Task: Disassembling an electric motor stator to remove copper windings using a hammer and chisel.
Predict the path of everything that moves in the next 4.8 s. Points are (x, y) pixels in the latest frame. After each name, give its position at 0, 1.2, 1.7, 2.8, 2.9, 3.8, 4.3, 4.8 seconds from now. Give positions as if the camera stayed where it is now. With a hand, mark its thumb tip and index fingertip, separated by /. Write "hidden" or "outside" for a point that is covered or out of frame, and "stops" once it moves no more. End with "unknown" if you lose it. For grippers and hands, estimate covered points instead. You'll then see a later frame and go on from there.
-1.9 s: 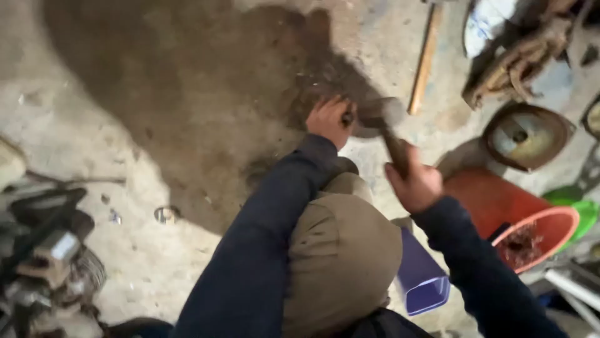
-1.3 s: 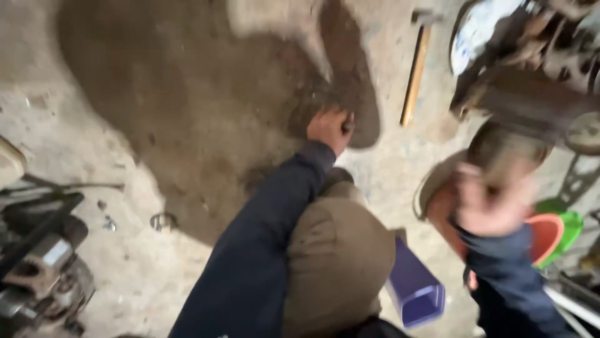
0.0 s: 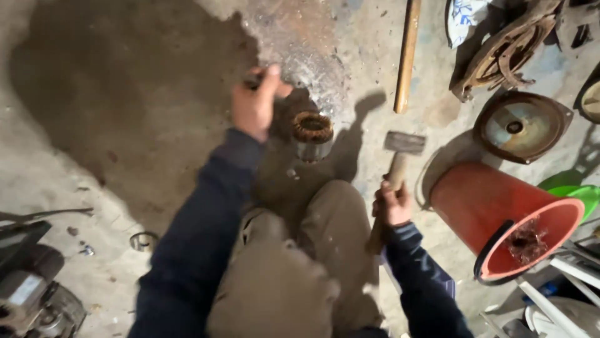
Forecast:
short wooden-handled sledgehammer: (397, 171) (373, 147) (373, 147) (373, 147) (373, 147) (373, 147) (374, 153) (371, 154)
dark steel chisel: (257, 82) (282, 149) (276, 145) (266, 135) (268, 135) (302, 101) (309, 110) (307, 110)
motor stator with copper windings: (312, 136) (312, 138) (307, 133) (311, 121) stops
left hand: (274, 70)/(279, 78) (296, 152)/(289, 133) (286, 149)/(283, 134) (225, 104)/(253, 120) (228, 107)/(256, 120) (305, 107)/(305, 92) (313, 114)/(310, 101) (314, 112)/(309, 99)
right hand: (386, 185)/(386, 180) (300, 156)/(330, 125) (328, 127)/(323, 113) (281, 165)/(288, 140) (285, 161)/(290, 141) (352, 144)/(357, 134) (360, 162)/(363, 158) (361, 171)/(365, 166)

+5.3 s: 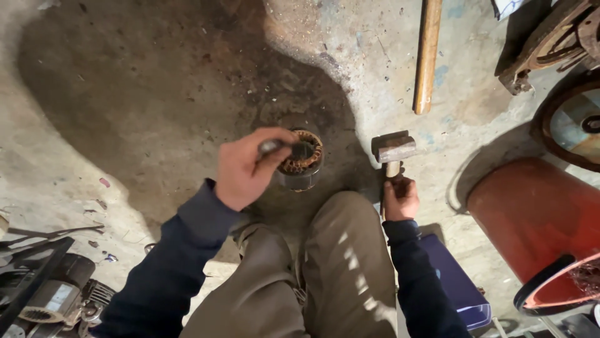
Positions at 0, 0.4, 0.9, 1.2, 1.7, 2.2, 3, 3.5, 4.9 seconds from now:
dark steel chisel: (281, 147) (288, 149) (297, 148) (282, 141) (287, 154) (254, 151) (292, 140) (293, 146) (302, 172)
motor stator with copper windings: (301, 160) (301, 160) (301, 160) (302, 151) (300, 150) (299, 149) (303, 151) (305, 149) (302, 187)
left hand: (290, 151)/(291, 139) (293, 152)/(287, 135) (302, 157)/(294, 135) (292, 149)/(283, 130) (297, 160)/(291, 140) (273, 160)/(259, 139) (294, 144)/(299, 127) (293, 150)/(300, 133) (300, 169)/(302, 159)
right hand: (388, 183)/(396, 180) (387, 181)/(394, 181) (373, 175)/(384, 165) (282, 178)/(326, 121) (284, 176)/(316, 125) (284, 174)/(317, 124) (284, 172)/(317, 123) (284, 171)/(315, 123) (385, 190)/(396, 173)

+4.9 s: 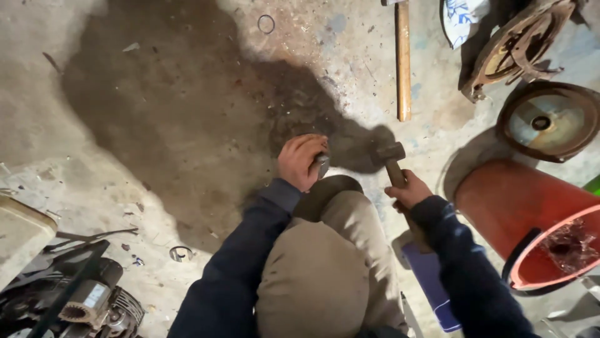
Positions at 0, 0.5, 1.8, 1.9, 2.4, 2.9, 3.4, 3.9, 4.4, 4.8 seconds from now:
short wooden-handled sledgehammer: (397, 177) (357, 191) (555, 253) (394, 187) (432, 199) (396, 196) (402, 177) stops
dark steel chisel: (322, 160) hidden (330, 152) (331, 159) (329, 161) (324, 162) (323, 165) (264, 118) (264, 131) (279, 127)
motor stator with copper windings: (319, 166) (319, 166) (319, 166) (319, 166) (319, 166) (319, 166) (319, 147) (316, 145) (317, 148) (315, 152)
left hand: (320, 158)/(322, 148) (321, 163)/(326, 148) (331, 154)/(333, 144) (334, 153)/(334, 139) (328, 161)/(332, 150) (324, 162)/(329, 151) (329, 162)/(331, 147) (259, 114)/(265, 115) (255, 126)/(259, 125) (288, 125)/(291, 125)
right hand: (386, 190)/(395, 177) (353, 208)/(366, 181) (408, 211)/(415, 205) (387, 206)/(392, 205) (419, 216)/(414, 206) (394, 204)/(388, 209) (305, 174)/(332, 133) (304, 165)/(331, 127) (314, 168)/(334, 127) (311, 174)/(338, 126)

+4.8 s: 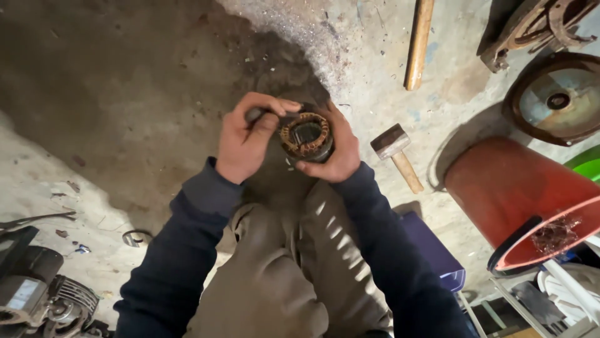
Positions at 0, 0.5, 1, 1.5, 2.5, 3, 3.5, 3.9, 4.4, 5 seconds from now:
short wooden-handled sledgehammer: (399, 159) (399, 159) (399, 159) (399, 159) (410, 175) (466, 235) (573, 269) (581, 237) outside (582, 247)
dark steel chisel: (262, 115) (274, 119) (299, 130) (311, 139) (311, 140) (316, 136) (314, 136) (317, 134) (322, 127) (322, 125)
left hand: (274, 113)/(278, 111) (285, 118)/(290, 114) (313, 131)/(316, 119) (321, 137)/(322, 125) (314, 138)/(321, 124) (316, 134)/(321, 122) (315, 135)/(318, 122) (320, 136)/(322, 122) (325, 130)/(325, 119) (325, 127)/(325, 119)
right hand: (302, 164)/(333, 102) (302, 161)/(327, 99) (302, 161)/(319, 100) (354, 146)/(368, 114) (398, 211)/(419, 181) (430, 244)/(446, 229) (447, 234)/(453, 227) (381, 218)/(397, 201) (389, 201)/(400, 183) (369, 190)/(381, 179)

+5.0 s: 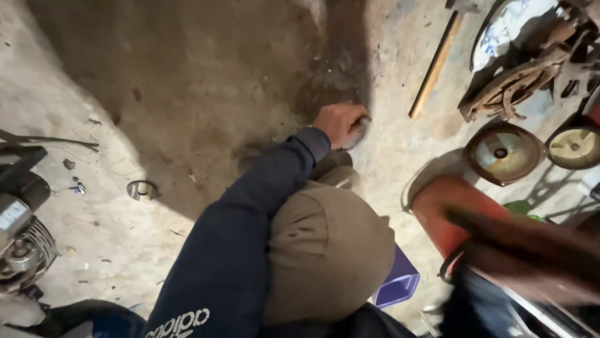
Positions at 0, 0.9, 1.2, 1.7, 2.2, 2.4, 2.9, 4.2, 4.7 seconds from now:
short wooden-handled sledgehammer: (534, 242) (387, 166) (392, 151) stops
dark steel chisel: (361, 122) (361, 121) (368, 113) (370, 66) (315, 88) (298, 94) (331, 78) (321, 71) (337, 70)
motor stator with copper windings: (352, 136) (352, 136) (355, 131) (351, 111) (346, 114) (343, 119) (345, 126) (348, 113) (350, 117)
left hand: (363, 124)/(365, 118) (371, 130)/(366, 124) (380, 123)/(381, 107) (383, 72)/(381, 78) (311, 65)/(311, 69) (298, 85)/(291, 75) (330, 76)/(329, 66) (319, 59)/(316, 55) (335, 61)/(330, 56)
right hand: (379, 189)/(388, 183) (385, 175)/(378, 181) (341, 147)/(379, 114) (333, 126)/(366, 104) (332, 128)/(369, 104) (330, 133)/(366, 110) (333, 138)/(368, 115) (328, 121)/(379, 100) (338, 125)/(375, 106)

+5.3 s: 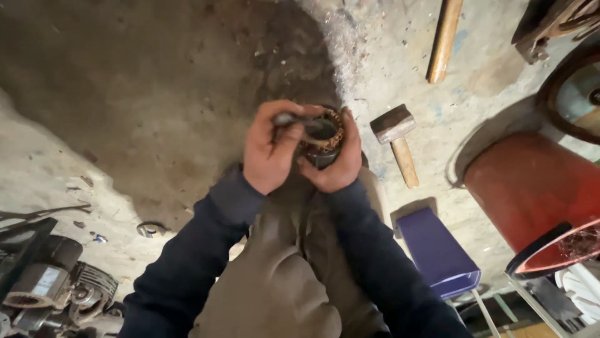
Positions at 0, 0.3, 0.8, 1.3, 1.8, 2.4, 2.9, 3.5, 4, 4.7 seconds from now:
short wooden-handled sledgehammer: (399, 146) (399, 146) (400, 136) (400, 149) (384, 196) (380, 190) (522, 234) (475, 276) (414, 194) (393, 188)
dark steel chisel: (298, 122) (317, 127) (331, 133) (332, 134) (335, 146) (332, 135) (328, 132) (336, 127) (326, 116) (315, 134)
motor stator with copper windings: (322, 137) (322, 141) (322, 150) stops
left hand: (297, 126)/(297, 111) (319, 128)/(323, 111) (328, 129)/(336, 115) (329, 135)/(335, 120) (334, 141)/(340, 127) (335, 142)/(344, 115) (333, 131)/(328, 127) (344, 134)/(340, 127) (331, 129)/(327, 114) (321, 140)/(324, 128)
right hand: (301, 158)/(346, 114) (300, 154)/(343, 113) (381, 146)/(405, 116) (390, 168)/(397, 156) (380, 215)/(401, 184) (377, 214)/(397, 183) (428, 242)/(466, 215) (408, 242)/(428, 218) (400, 212)/(400, 202) (384, 204)/(375, 202)

